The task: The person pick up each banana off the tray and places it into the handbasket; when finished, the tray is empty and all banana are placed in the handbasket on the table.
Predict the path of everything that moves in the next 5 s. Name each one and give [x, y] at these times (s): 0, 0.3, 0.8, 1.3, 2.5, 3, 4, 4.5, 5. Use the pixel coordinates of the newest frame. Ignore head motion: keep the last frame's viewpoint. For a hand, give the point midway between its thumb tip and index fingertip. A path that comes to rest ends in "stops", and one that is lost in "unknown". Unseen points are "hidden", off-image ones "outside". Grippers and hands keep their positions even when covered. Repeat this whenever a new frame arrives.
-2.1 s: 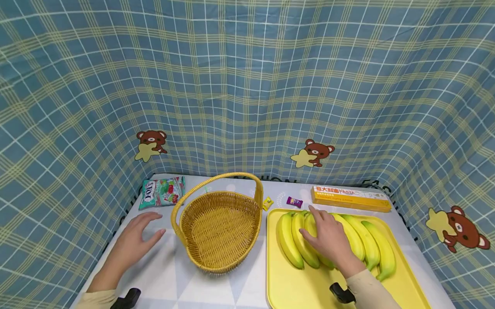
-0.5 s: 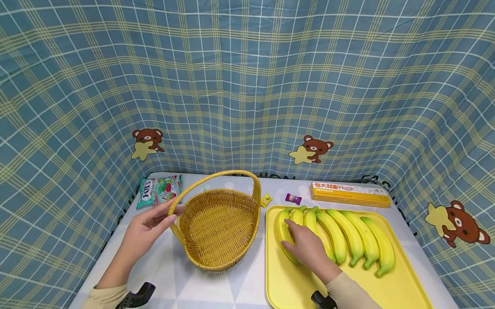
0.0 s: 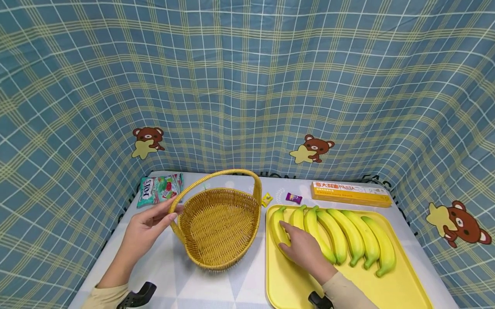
yellow banana: [278, 233] [278, 234] [278, 234] [278, 233] [266, 229] [251, 225] [218, 222] [206, 227] [200, 233]
right hand: [278, 235] [275, 236] [276, 237] [276, 235] [268, 236] [252, 231] [215, 222] [204, 227] [197, 234]

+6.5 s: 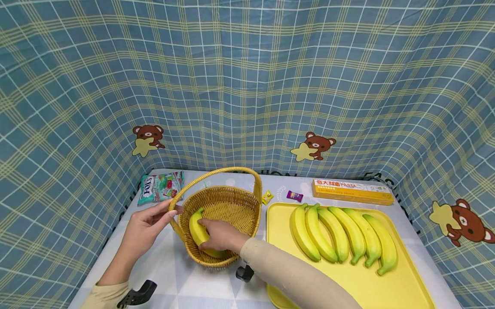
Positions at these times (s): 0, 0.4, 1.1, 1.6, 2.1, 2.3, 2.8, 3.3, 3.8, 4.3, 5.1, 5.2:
yellow banana: [301, 235] [301, 235] [301, 235] [301, 235] [301, 235] [301, 235] [301, 235] [297, 237] [287, 233] [287, 232] [287, 230] [285, 228]
right hand: [196, 234] [200, 232] [212, 229] [230, 229] [266, 228] [279, 226] [297, 228] [290, 231] [287, 233] stops

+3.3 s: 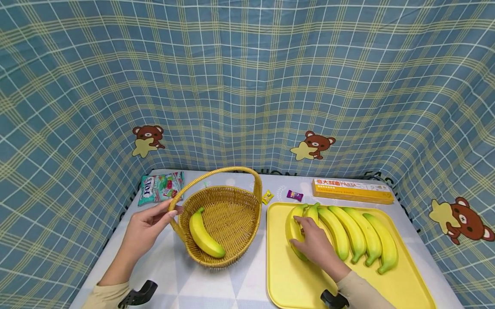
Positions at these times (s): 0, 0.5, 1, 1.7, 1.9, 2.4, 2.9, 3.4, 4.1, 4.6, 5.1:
yellow banana: [296, 233] [288, 230] [288, 229] [287, 227] [285, 226] [267, 224] [242, 221] [223, 220] [211, 224] stops
right hand: [290, 230] [287, 232] [286, 232] [286, 232] [284, 232] [270, 233] [245, 227] [223, 221] [210, 225] stops

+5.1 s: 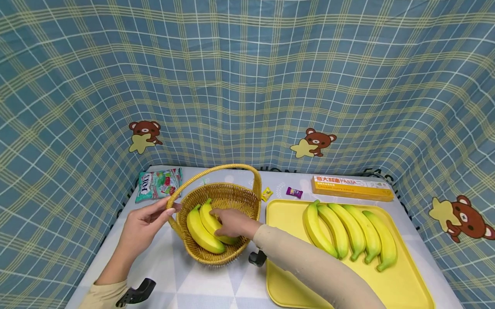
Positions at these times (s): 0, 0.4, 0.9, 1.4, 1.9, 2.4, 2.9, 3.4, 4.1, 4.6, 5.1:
yellow banana: [316, 232] [316, 232] [316, 232] [316, 232] [316, 232] [316, 232] [316, 232] [316, 237] [306, 239] [296, 244] [296, 243]
right hand: [210, 224] [210, 224] [213, 223] [221, 224] [245, 228] [279, 227] [310, 225] [312, 227] [304, 232] [293, 237] [293, 238]

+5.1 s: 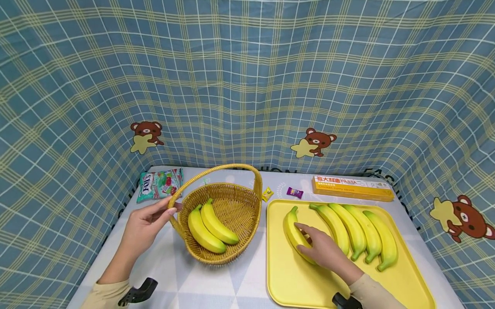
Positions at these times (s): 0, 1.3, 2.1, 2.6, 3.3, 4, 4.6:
yellow banana: [295, 236] [280, 230] [242, 224] [228, 215] [223, 216] stops
right hand: [293, 237] [282, 230] [242, 221] [227, 211] [221, 215] stops

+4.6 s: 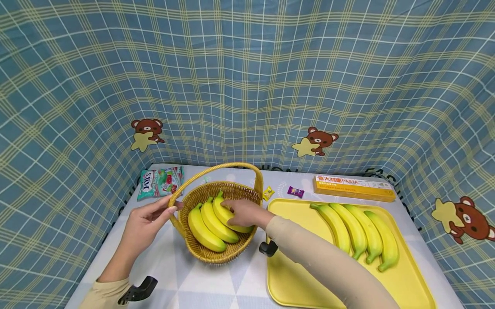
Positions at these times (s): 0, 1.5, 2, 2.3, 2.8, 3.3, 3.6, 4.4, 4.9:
right hand: [221, 214] [222, 212] [221, 212] [222, 212] [225, 210] [234, 211] [246, 214] [299, 215] [329, 219]

